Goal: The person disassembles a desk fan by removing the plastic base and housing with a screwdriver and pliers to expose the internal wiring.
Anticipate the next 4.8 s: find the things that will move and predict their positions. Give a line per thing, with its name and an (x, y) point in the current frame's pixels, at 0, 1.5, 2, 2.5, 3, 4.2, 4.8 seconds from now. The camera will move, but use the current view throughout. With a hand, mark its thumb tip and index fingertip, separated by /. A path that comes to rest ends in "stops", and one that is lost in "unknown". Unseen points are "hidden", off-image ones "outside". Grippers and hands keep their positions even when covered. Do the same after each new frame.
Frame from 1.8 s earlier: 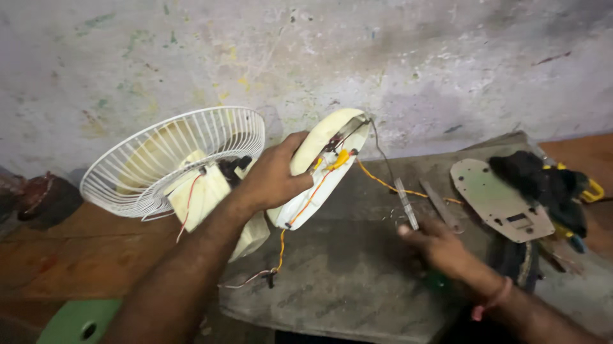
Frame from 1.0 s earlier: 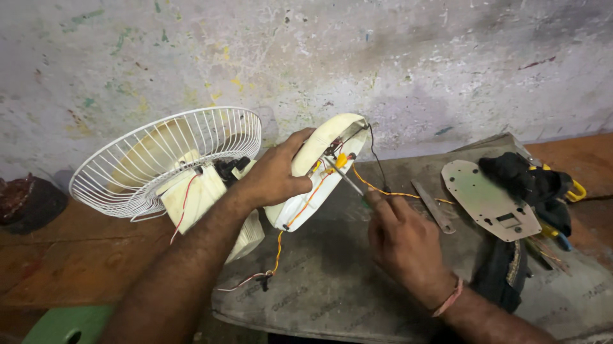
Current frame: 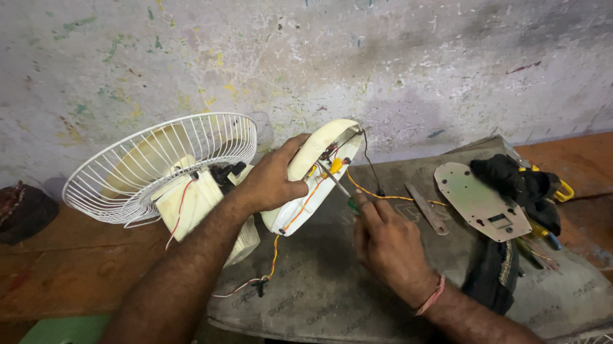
green-handled screwdriver: (351, 202) (355, 189) (377, 195) (360, 197) (359, 200) (366, 193) (363, 196)
right hand: (360, 220)/(357, 195) (358, 203)/(359, 197) (383, 219)/(377, 195) (369, 216)/(366, 195) stops

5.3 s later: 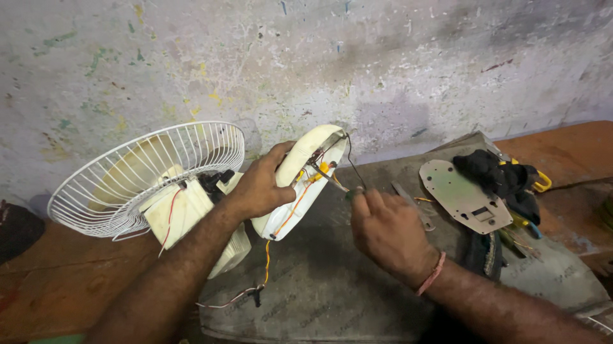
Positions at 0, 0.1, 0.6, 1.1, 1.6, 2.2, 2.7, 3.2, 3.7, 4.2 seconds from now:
green-handled screwdriver: (349, 193) (349, 193) (351, 191) (395, 228) (395, 228) (395, 228) hidden hidden hidden hidden
flat metal blade: (410, 201) (410, 201) (404, 196) (401, 194) (407, 176) (328, 173) (318, 171) (317, 170) hidden hidden
right hand: (358, 210)/(360, 201) (359, 209)/(362, 204) (360, 207)/(364, 204) (400, 212)/(408, 208) (414, 182)/(418, 178) (339, 195)/(336, 182) (328, 186)/(326, 171) (331, 184)/(326, 175) (328, 176)/(320, 169) (324, 174)/(319, 179)

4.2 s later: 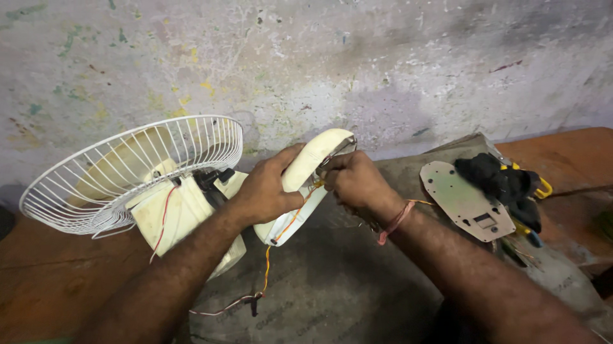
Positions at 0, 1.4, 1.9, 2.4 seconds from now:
green-handled screwdriver: hidden (393, 219) (408, 206) (398, 200)
right hand: (327, 176)/(321, 181) (402, 238)/(396, 215) (397, 216)/(395, 193) (380, 205)/(379, 188)

